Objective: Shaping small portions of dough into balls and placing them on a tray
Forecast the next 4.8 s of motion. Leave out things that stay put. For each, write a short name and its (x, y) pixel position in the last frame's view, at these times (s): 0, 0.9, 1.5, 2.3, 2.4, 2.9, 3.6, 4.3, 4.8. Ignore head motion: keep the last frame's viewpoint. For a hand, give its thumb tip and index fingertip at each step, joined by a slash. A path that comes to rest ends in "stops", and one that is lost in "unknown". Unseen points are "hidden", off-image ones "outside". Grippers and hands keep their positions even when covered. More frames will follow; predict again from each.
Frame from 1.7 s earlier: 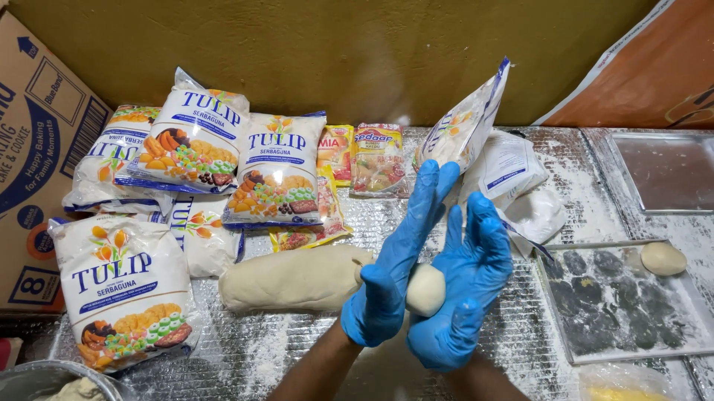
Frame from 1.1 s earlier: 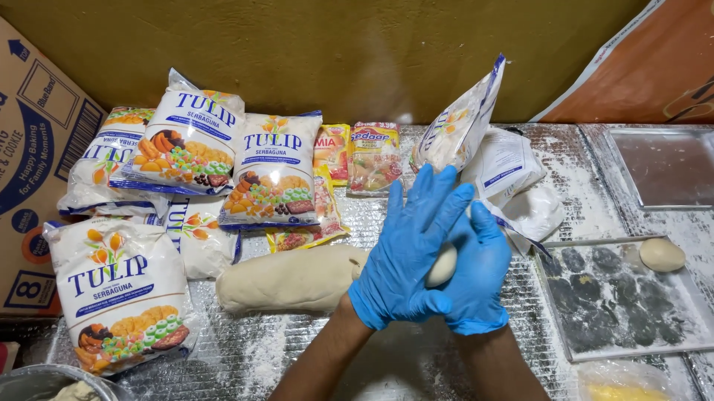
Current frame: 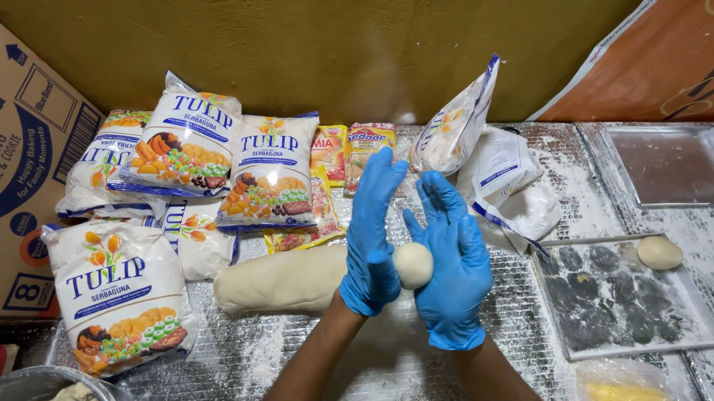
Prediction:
smooth dough ball: (412, 266) (433, 262) (430, 258) (414, 255) (407, 259) (423, 261) (428, 243) (423, 232) (411, 248)
left hand: (379, 252)/(397, 171) (437, 249)/(439, 186) (442, 255)/(436, 171) (364, 204)/(420, 173) (356, 206)/(410, 175) (426, 246)/(433, 223) (430, 215)/(440, 187) (425, 271)/(420, 175) (374, 258)/(426, 182)
right hand: (468, 217)/(435, 179) (492, 204)/(470, 162) (488, 207)/(459, 171) (434, 283)/(439, 199) (443, 296)/(438, 207) (459, 242)/(463, 190) (476, 203)/(442, 175) (428, 190)/(405, 175) (440, 218)/(431, 181)

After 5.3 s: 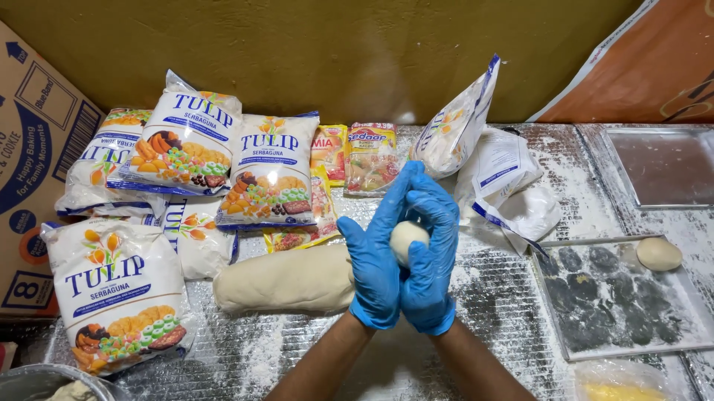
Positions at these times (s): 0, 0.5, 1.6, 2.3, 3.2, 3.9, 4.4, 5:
smooth dough ball: (408, 242) (400, 263) (425, 272) (428, 277) (392, 238) (397, 252) (357, 229) (419, 257)
left hand: (343, 195)/(412, 167) (361, 204)/(398, 168) (412, 243)/(434, 214) (416, 233)/(440, 191) (360, 182)/(418, 187) (414, 300)/(429, 186) (313, 196)/(379, 174) (379, 209)/(426, 183)
right hand: (423, 239)/(421, 183) (402, 291)/(394, 226) (439, 298)/(469, 237) (439, 340)/(443, 266) (369, 256)/(371, 205) (394, 215)/(383, 192) (394, 225)/(388, 189) (425, 271)/(426, 192)

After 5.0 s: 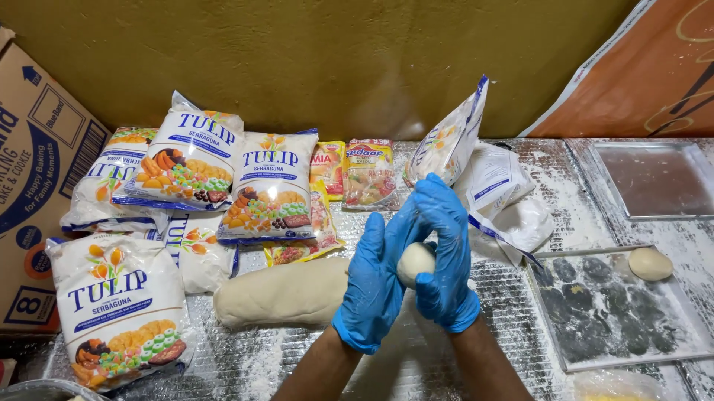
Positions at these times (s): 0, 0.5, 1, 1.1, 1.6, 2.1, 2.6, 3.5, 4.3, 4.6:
smooth dough ball: (416, 264) (424, 269) (420, 272) (421, 269) (422, 274) (428, 278) (425, 283) (405, 278) (422, 284) (414, 277)
left hand: (378, 219)/(422, 194) (396, 229)/(433, 210) (391, 230)/(432, 212) (368, 221)/(421, 194) (379, 241)/(436, 213) (404, 250)/(446, 223) (405, 244)/(454, 225) (371, 221)/(424, 190) (394, 244)/(461, 222) (398, 231)/(446, 236)
right hand: (422, 276)/(421, 202) (437, 285)/(453, 213) (436, 280)/(465, 215) (427, 285)/(458, 212) (421, 312)/(464, 222) (415, 318)/(473, 228) (409, 335)/(458, 245) (399, 335)/(420, 248) (410, 334)/(448, 252) (396, 312)/(416, 231)

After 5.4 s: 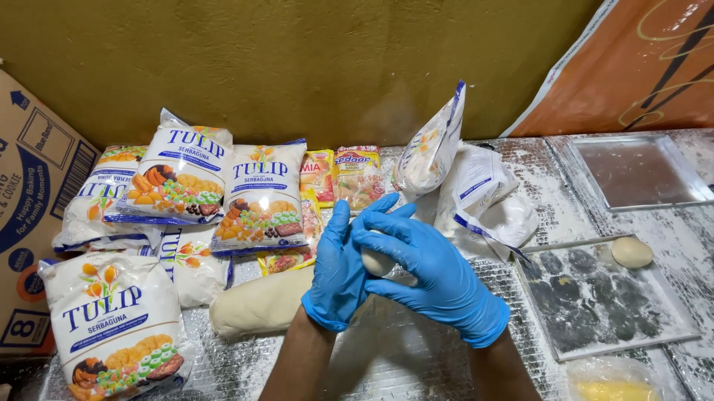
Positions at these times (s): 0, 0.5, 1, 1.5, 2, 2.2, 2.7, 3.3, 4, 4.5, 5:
smooth dough ball: (379, 257) (419, 267) (515, 275) (666, 289) (654, 286) (653, 286) (645, 285) stops
left hand: (344, 203)/(397, 195) (387, 233)/(393, 199) (396, 284)/(395, 258) (384, 248)/(392, 227) (387, 260)/(393, 241) (388, 261)/(394, 243) (377, 246)/(385, 234) (351, 209)/(365, 212) (359, 210)/(367, 223) (362, 213)/(368, 227) (363, 214)/(363, 231)
right hand: (365, 286)/(357, 233) (406, 285)/(396, 249) (502, 289)/(496, 254) (641, 294)/(659, 267) (622, 288)/(647, 272) (622, 288)/(646, 272) (633, 276)/(660, 254) (356, 330)/(339, 273) (344, 331)/(370, 284) (346, 323)/(354, 286) (368, 296)/(374, 300)

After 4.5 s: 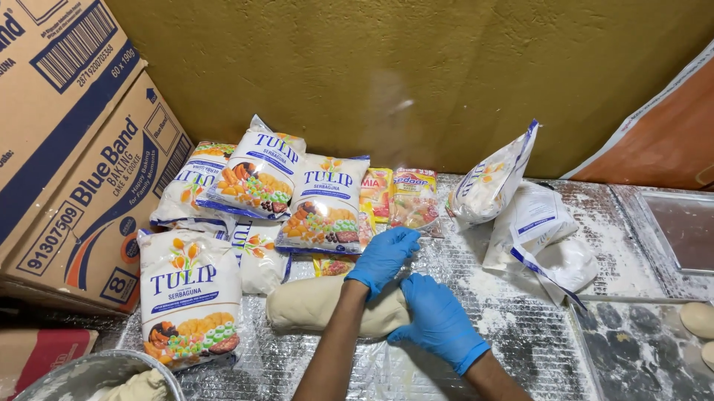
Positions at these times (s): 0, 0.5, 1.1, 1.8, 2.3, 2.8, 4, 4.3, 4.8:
right hand: (385, 338)/(398, 302) (408, 315)/(416, 319) (400, 323)/(401, 290) (374, 347)/(401, 299) (410, 309)/(409, 315) (417, 316)/(413, 318) (415, 338)/(424, 342) (400, 323)/(431, 347) (398, 327)/(433, 339)

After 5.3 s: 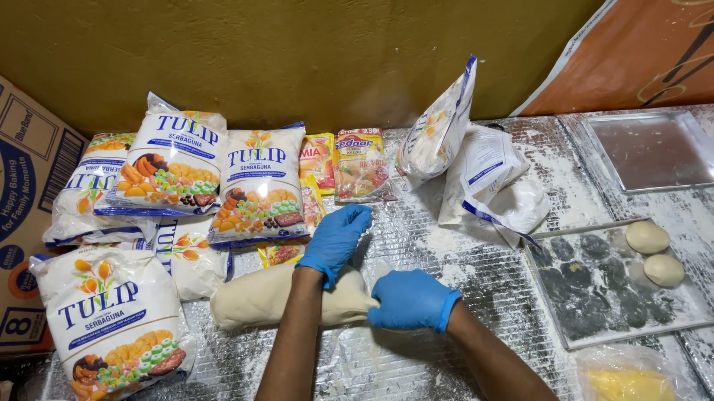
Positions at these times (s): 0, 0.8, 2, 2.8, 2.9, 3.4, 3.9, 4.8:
small wrinkled dough piece: hidden hidden (394, 308) (422, 224) (411, 228) (372, 248) (388, 228) (347, 234)
left hand: (368, 213)/(372, 216) (367, 211)/(372, 221) (366, 211)/(372, 217) (394, 205)/(415, 204) (381, 198)/(407, 192) (329, 209)/(376, 182) (382, 213)/(379, 191) (393, 229)/(353, 232)
right hand: (365, 318)/(395, 319) (361, 326)/(389, 321) (404, 315)/(404, 328) (453, 189)/(414, 180) (437, 198)/(409, 184) (386, 245)/(368, 201) (397, 219)/(446, 167) (390, 235)/(394, 198)

